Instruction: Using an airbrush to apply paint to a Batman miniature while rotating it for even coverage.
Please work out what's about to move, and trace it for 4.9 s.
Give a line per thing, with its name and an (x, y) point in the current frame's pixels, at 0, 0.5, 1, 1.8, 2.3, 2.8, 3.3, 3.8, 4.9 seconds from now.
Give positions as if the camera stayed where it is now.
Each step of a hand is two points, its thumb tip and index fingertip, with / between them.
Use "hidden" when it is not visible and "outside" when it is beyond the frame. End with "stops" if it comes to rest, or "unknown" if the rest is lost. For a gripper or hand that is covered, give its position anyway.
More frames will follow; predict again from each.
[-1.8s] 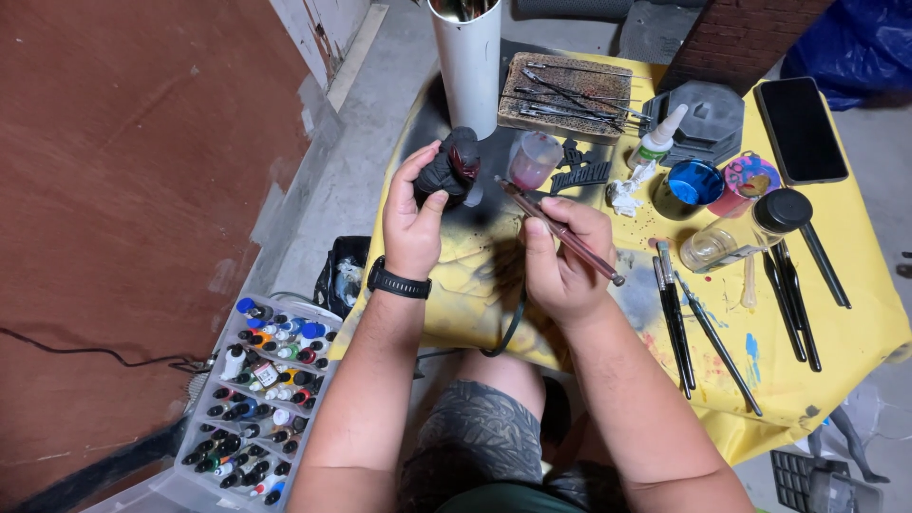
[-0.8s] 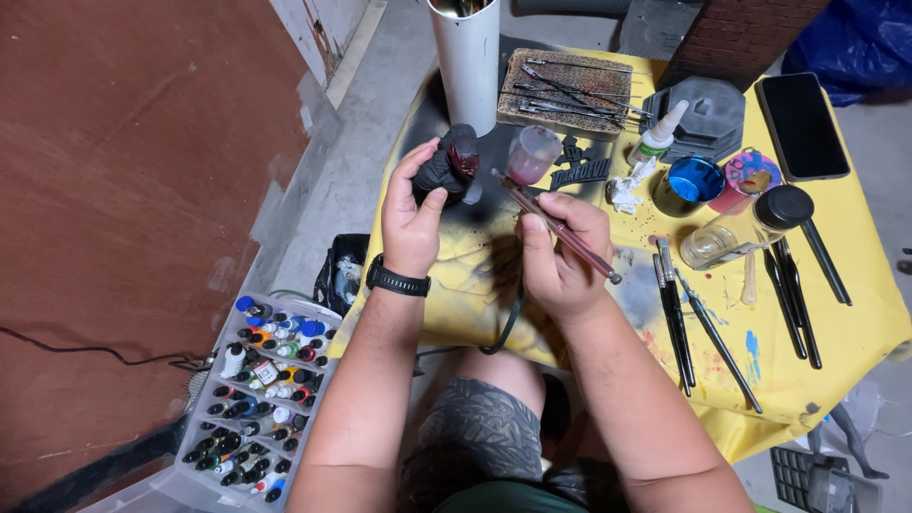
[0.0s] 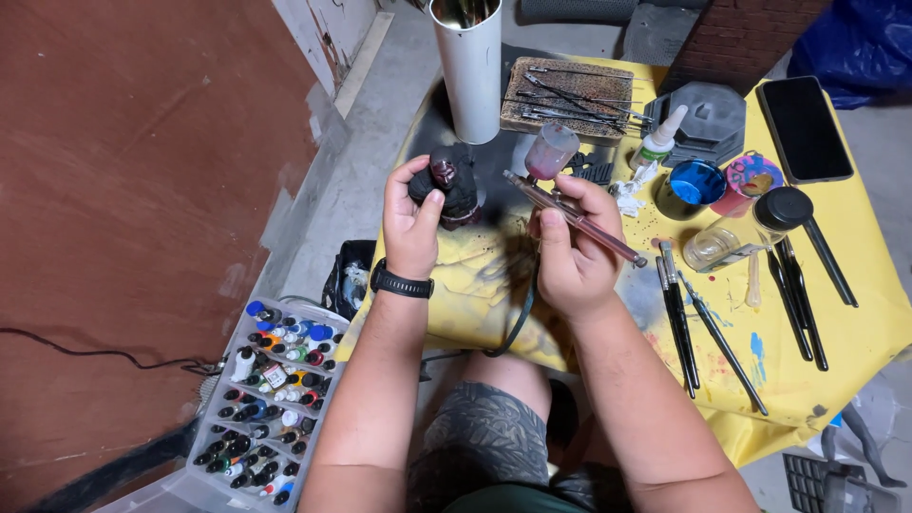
black and dark red miniature figure: (447, 187) (448, 181) (468, 197) stops
red airbrush with paint cup: (564, 211) (563, 210) (557, 213) (545, 221) (554, 216) (549, 221) (549, 223) (551, 219) (560, 219)
left hand: (436, 191)/(420, 163) (464, 193)/(416, 155) (471, 203)/(442, 155) (478, 208)/(447, 160) (477, 208)/(447, 161) (476, 210)/(447, 161) (474, 210)/(446, 161) (473, 211)/(446, 162) (451, 196)/(444, 153)
right hand: (552, 206)/(563, 179) (553, 206)/(561, 177) (544, 209)/(551, 186) (533, 219)/(546, 203) (542, 211)/(555, 198) (538, 215)/(551, 201) (539, 218)/(552, 205) (540, 214)/(554, 199) (551, 211)/(561, 192)

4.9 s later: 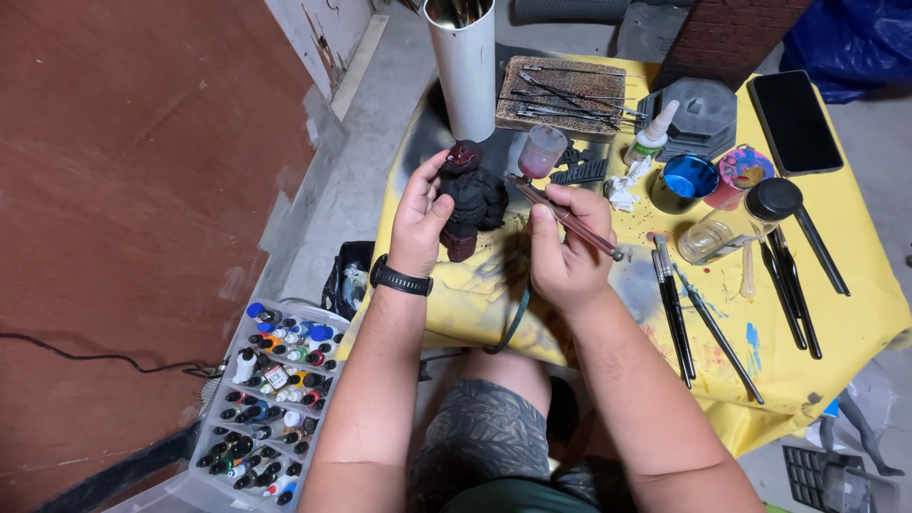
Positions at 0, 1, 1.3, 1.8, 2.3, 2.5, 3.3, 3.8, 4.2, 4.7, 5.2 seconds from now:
black and dark red miniature figure: (467, 197) (469, 197) (469, 199) (466, 205) (463, 199) (463, 196) (460, 186) (465, 188) (464, 190) (465, 190) (445, 181)
red airbrush with paint cup: (557, 212) (549, 211) (552, 212) (582, 197) (575, 196) (568, 195) (555, 205) (556, 212) (555, 211) (557, 213) (566, 203)
left hand: (450, 193)/(441, 151) (451, 193)/(442, 150) (449, 195)/(441, 152) (448, 198)/(444, 156) (480, 221)/(441, 160) (474, 214)/(447, 158) (456, 202)/(439, 158) (459, 202)/(440, 159) (457, 202)/(438, 158) (459, 203)/(439, 159) (423, 187)/(417, 154)
right hand: (548, 205)/(558, 186) (536, 207)/(549, 192) (540, 207)/(552, 191) (571, 192)/(584, 165) (565, 191)/(576, 163) (560, 192)/(568, 164) (545, 200)/(551, 181) (546, 206)/(558, 190) (546, 204)/(558, 189) (546, 205)/(558, 191) (557, 200)/(567, 175)

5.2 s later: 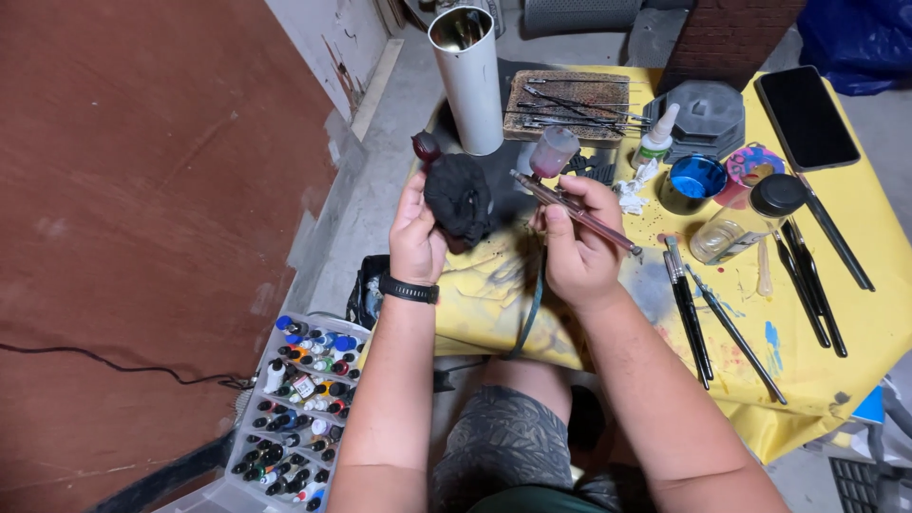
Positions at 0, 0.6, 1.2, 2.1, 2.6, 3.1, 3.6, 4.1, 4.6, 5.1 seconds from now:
black and dark red miniature figure: (455, 192) (464, 199) (438, 204) (425, 225) stops
red airbrush with paint cup: (567, 207) (499, 230) (562, 202) (536, 213) (522, 228) (533, 219) (530, 219) (532, 217) (524, 226) (522, 226)
left hand: (434, 199)/(427, 168) (438, 194)/(471, 185) (429, 217)/(435, 164) (409, 230)/(435, 195) stops
right hand: (559, 204)/(566, 180) (489, 230)/(487, 207) (553, 202)/(558, 177) (527, 209)/(529, 193) (515, 227)/(517, 212) (522, 216)/(526, 201) (521, 217)/(525, 203) (521, 217)/(524, 202) (517, 223)/(521, 208) (515, 223)/(519, 207)

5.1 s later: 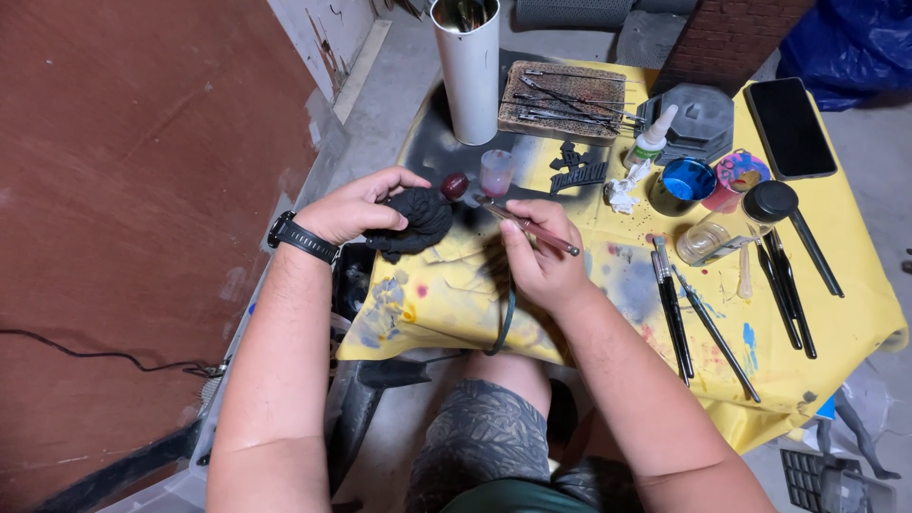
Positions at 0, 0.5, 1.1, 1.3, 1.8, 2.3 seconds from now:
black and dark red miniature figure: (416, 218) (403, 198) (419, 187) (422, 188) stops
red airbrush with paint cup: (519, 221) (547, 204) (538, 210) (529, 214) (524, 219) (518, 223)
left hand: (402, 223)/(428, 186) (406, 218)/(406, 161) (425, 206)/(418, 165) stops
right hand: (512, 217)/(516, 202) (538, 202)/(543, 176) (531, 205)/(531, 185) (520, 214)/(520, 193) (513, 218)/(518, 203) (509, 223)/(514, 208)

